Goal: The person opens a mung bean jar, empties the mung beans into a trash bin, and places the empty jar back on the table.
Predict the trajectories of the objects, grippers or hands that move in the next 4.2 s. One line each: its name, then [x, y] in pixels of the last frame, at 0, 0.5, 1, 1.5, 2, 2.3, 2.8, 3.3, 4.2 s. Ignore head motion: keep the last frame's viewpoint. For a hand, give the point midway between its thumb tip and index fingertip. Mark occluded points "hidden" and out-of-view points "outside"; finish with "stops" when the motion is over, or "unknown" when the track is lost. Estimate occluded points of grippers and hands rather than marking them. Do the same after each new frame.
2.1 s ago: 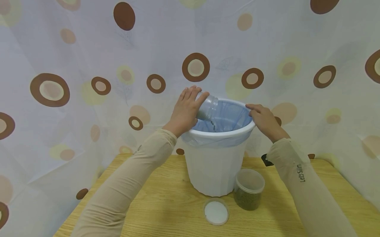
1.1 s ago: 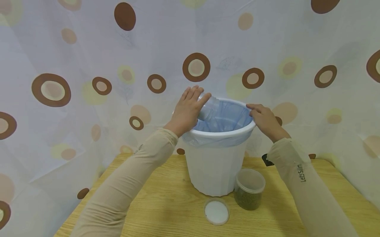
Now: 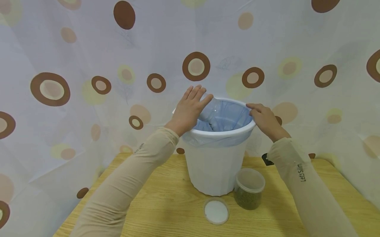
open clear plastic jar: [205, 108] [206, 106] [204, 108] [202, 109] [201, 109] [201, 108] [198, 106] [199, 105] [198, 103]

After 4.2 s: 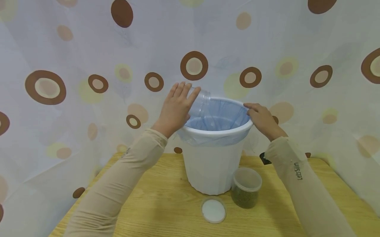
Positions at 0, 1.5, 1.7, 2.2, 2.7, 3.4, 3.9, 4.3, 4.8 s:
open clear plastic jar: [196, 102] [176, 96] [173, 96] [168, 97] [159, 103] [153, 120] [157, 133] [163, 142] [167, 154]
left hand: [198, 103] [180, 99] [179, 99] [173, 100] [166, 107] [161, 123] [164, 134] [171, 143] [174, 154]

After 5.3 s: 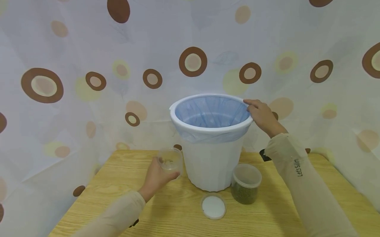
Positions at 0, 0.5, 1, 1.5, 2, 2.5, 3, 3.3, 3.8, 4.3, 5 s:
open clear plastic jar: [171, 164] [176, 175] [178, 181] [179, 183] stops
left hand: [176, 163] [180, 174] [183, 180] [183, 183] [183, 184] [182, 181] [181, 177] [183, 174] [193, 175] [202, 177] [220, 181]
right hand: [248, 103] [249, 103] [248, 103] [248, 103] [248, 103] [249, 102] [250, 101] [252, 100] [257, 102] [263, 106] [264, 113]

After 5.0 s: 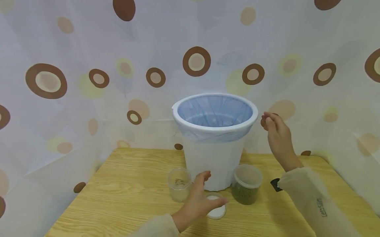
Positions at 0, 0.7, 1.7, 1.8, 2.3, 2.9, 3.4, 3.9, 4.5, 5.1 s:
left hand: [221, 181] [233, 182] [246, 184] [247, 184] [248, 185] [251, 185] [253, 183] [252, 184] [252, 187] [249, 188]
right hand: [267, 115] [266, 125] [272, 136] [272, 137] [271, 138] [271, 140] [269, 141] [267, 142] [263, 143] [259, 147]

